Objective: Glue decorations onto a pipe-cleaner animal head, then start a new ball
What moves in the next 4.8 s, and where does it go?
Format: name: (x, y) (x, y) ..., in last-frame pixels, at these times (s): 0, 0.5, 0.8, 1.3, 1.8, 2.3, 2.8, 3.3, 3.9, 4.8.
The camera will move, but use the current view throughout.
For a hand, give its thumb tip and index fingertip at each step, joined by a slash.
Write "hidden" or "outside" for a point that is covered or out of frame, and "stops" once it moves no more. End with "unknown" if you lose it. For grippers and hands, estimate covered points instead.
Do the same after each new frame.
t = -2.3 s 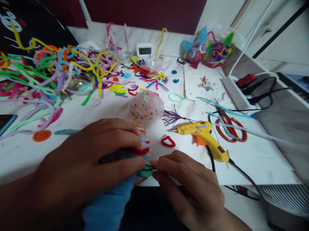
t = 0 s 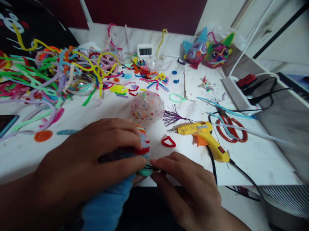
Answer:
purple tassel: (163, 171) hidden hidden hidden hidden hidden (162, 172) (161, 173) (163, 172) (170, 173)
left hand: (133, 153)/(143, 146) (131, 156)/(143, 147) (124, 167)/(147, 163) (127, 158)/(146, 154) (121, 168)/(144, 164) (113, 162)/(146, 163) (121, 163)/(144, 157) (125, 164)/(145, 154) (134, 168)/(145, 150) (137, 168)/(147, 146)
right hand: (158, 177)/(149, 163) (156, 177)/(145, 167) (156, 178)/(143, 169) (154, 179)/(146, 168) (155, 177)/(144, 167) (154, 175)/(143, 165) (151, 176)/(147, 160) (151, 176)/(144, 160) (151, 176)/(147, 156) (153, 181)/(157, 157)

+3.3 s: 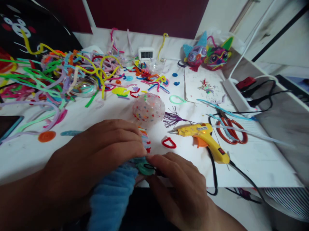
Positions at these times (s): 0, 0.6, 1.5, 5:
purple tassel: (162, 173) (163, 172) (170, 174) hidden
yellow hot glue gun: (203, 134) (203, 134) (203, 134) (211, 111)
left hand: (127, 163)/(146, 154) (135, 168)/(147, 150) (138, 168)/(149, 146) unknown
right hand: (152, 176)/(145, 160) (152, 176)/(148, 157) (154, 181)/(158, 157) (221, 124)/(218, 118)

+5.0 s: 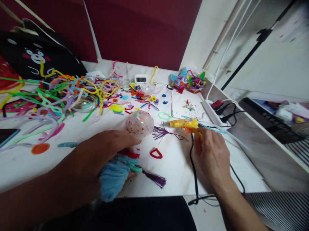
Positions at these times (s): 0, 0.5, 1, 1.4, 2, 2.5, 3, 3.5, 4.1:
multicolored pipe-cleaner animal head with blue horns: hidden hidden (124, 159) (121, 155) (115, 159) (116, 158) (119, 158) (123, 155) (137, 150)
purple tassel: hidden hidden (156, 179) (153, 177) (150, 174) (147, 171) (153, 177) (157, 181) (160, 171)
yellow hot glue gun: (190, 126) (185, 130) (186, 133) stops
right hand: (198, 137)/(196, 131) (190, 140)/(193, 135) (133, 187)/(147, 147) (123, 176)/(133, 137) (124, 175)/(139, 133) (131, 171)/(143, 132) (132, 171)/(142, 130) (138, 166)/(146, 127) (154, 156)/(154, 121)

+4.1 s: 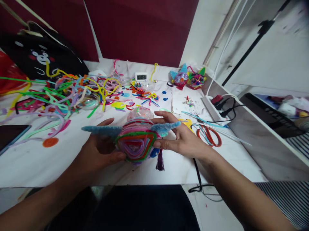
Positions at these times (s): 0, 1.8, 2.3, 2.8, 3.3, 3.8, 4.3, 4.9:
frayed purple tassel: hidden hidden hidden hidden hidden hidden (170, 101) (180, 105)
left hand: (128, 152)/(113, 121) (129, 150)/(110, 123) (130, 149)/(109, 123) (128, 149)/(109, 123) (127, 147)/(107, 123) (127, 146)/(106, 123) stops

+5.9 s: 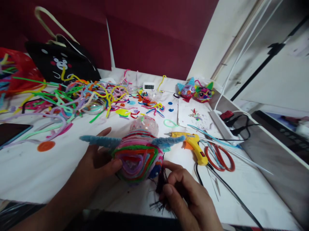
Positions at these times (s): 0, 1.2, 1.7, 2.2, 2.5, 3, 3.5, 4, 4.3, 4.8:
frayed purple tassel: (164, 199) hidden hidden (187, 110) (160, 91) (153, 97) (143, 111) (143, 109) (145, 109) (151, 110)
left hand: (124, 157)/(107, 131) (119, 151)/(109, 131) unknown

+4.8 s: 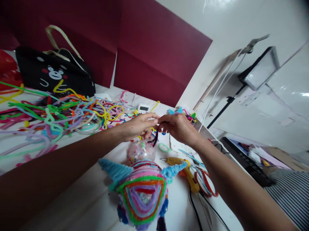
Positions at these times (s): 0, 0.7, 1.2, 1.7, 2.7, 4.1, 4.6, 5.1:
frayed purple tassel: (155, 137) (148, 143) (152, 142) (152, 139) (152, 140) (156, 144) stops
yellow hot glue gun: (185, 167) (185, 167) (185, 167) (185, 167) (184, 166) (202, 148) (204, 149) (203, 153)
left hand: (158, 122)/(161, 120) (161, 122)/(161, 129) (160, 128)/(158, 131) (161, 128)/(161, 129) (159, 131)/(158, 131) (167, 135)/(164, 135) stops
right hand: (162, 126)/(155, 128) (165, 126)/(160, 128) (163, 127)/(163, 130) (163, 127)/(166, 133) (187, 177)/(195, 181) (196, 160)/(200, 158) (194, 160)/(198, 154) (192, 160)/(199, 156)

